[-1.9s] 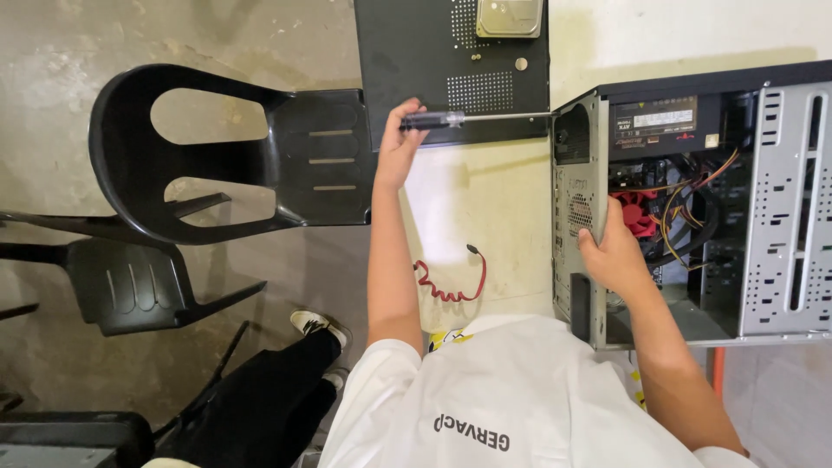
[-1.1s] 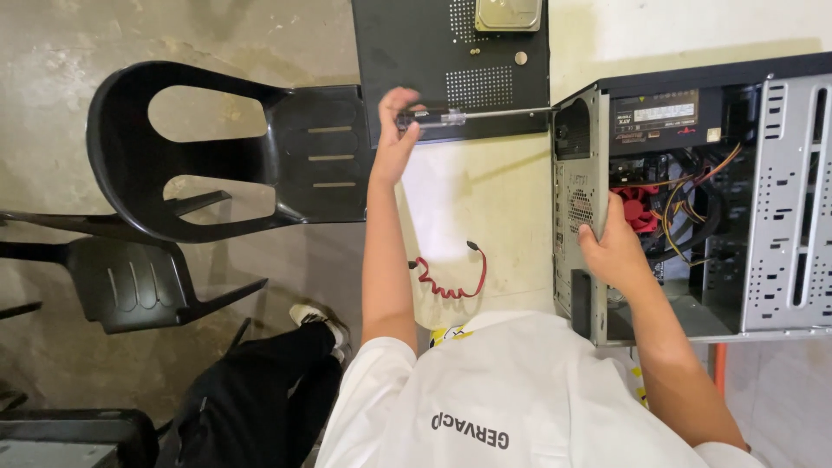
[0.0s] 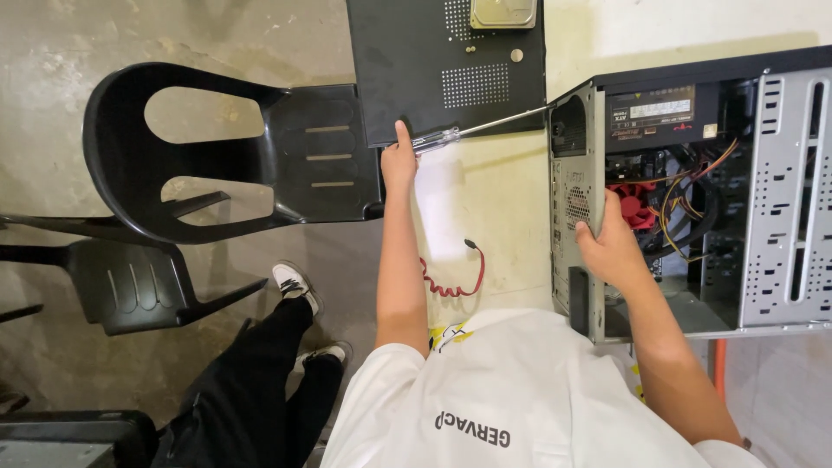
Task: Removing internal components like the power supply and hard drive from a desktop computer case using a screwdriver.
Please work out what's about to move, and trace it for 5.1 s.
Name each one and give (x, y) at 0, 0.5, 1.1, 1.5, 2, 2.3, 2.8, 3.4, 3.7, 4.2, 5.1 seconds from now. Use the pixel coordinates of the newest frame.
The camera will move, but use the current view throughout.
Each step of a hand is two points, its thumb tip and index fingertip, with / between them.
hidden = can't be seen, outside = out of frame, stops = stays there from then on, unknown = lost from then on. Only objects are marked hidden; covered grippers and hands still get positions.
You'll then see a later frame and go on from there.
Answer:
clear-handled screwdriver: (459, 134) (460, 132) (460, 134) (463, 142) (463, 141) (464, 135) (465, 138) (465, 140) (467, 146) (463, 150) (536, 278)
left hand: (400, 123)/(420, 157) (412, 126)/(416, 152) (403, 128)/(417, 151) (398, 140)/(427, 171) (399, 140)/(421, 160) (415, 153)/(414, 139) (424, 160)/(415, 137) (436, 161)/(428, 145) (425, 150)/(427, 166) (424, 142)/(425, 179) (506, 171)/(506, 158)
right hand: (583, 223)/(590, 193) (585, 222)/(591, 194) (587, 222)/(592, 196) (587, 221)/(593, 193) (584, 221)/(591, 196) (585, 221)/(592, 196) (586, 221)/(591, 196) (584, 220)/(590, 196) (583, 221)/(590, 197) (584, 222)/(589, 198) (570, 248)/(586, 258)

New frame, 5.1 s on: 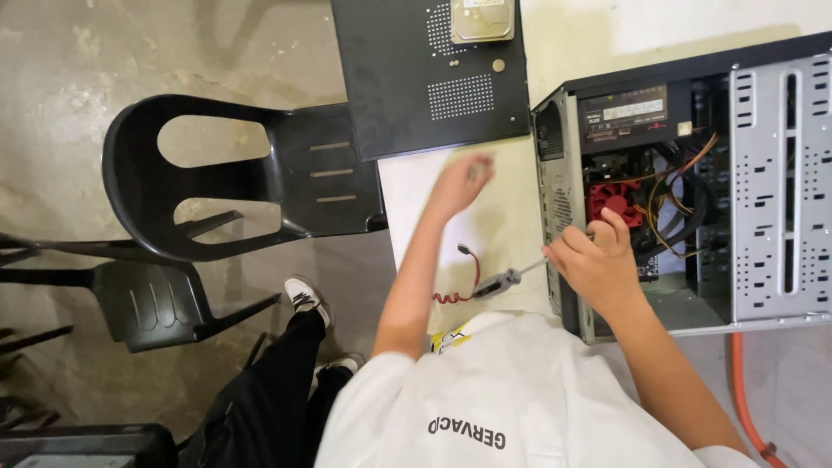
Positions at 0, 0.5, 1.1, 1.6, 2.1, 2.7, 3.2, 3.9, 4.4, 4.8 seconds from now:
small metal screw: hidden (536, 112) (509, 102) (439, 64) (438, 52) (427, 68) (450, 63) (462, 67) stops
left hand: (491, 172)/(490, 160) (535, 119)/(532, 112) (511, 105)/(501, 118) (440, 73)/(442, 69) (442, 65)/(442, 64) (425, 76)/(429, 70) (446, 67)/(448, 67) (446, 232)/(438, 218) (536, 298)/(515, 256) (592, 247)/(578, 217)
right hand: (550, 243)/(566, 252) (538, 250)/(554, 265) (535, 249)/(556, 263) (531, 252)/(556, 268) (533, 250)/(556, 263) (537, 250)/(559, 264) (538, 249)/(554, 263) (513, 228)/(515, 225) (504, 245)/(498, 232) (683, 131)/(713, 91)

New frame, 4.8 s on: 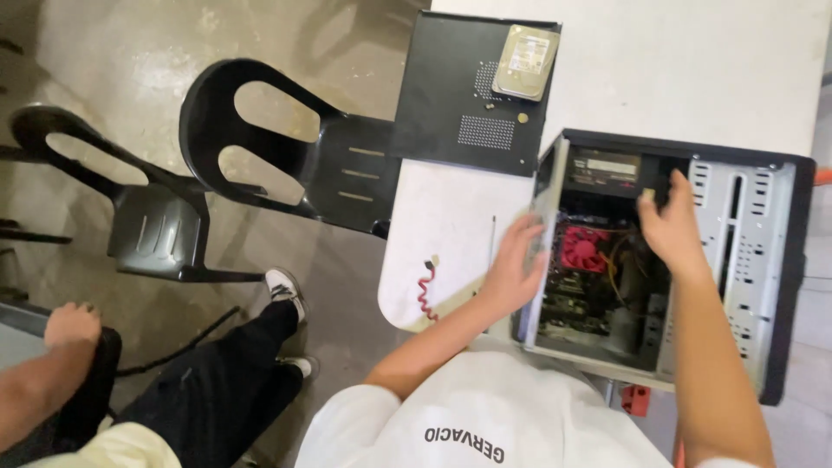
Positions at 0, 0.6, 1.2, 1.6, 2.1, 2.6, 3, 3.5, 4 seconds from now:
black power supply unit: (611, 175) (608, 167) (604, 170) (613, 170) (622, 176) (631, 179) (667, 183) (702, 190) (760, 203)
left hand: (543, 253)/(540, 227) (587, 201)/(554, 208) (573, 186)/(558, 195) (602, 188)/(565, 191) (590, 173)/(576, 193) (592, 184)/(566, 186) (639, 209)/(598, 181) (662, 222)/(619, 187) (739, 277)/(770, 253)
right hand: (644, 196)/(674, 173) (648, 151)/(655, 160) (649, 170)/(647, 161) (661, 173)/(656, 164) (665, 185)/(662, 173) (663, 184)/(679, 174) (699, 194)/(712, 174) (746, 204)/(752, 176) outside

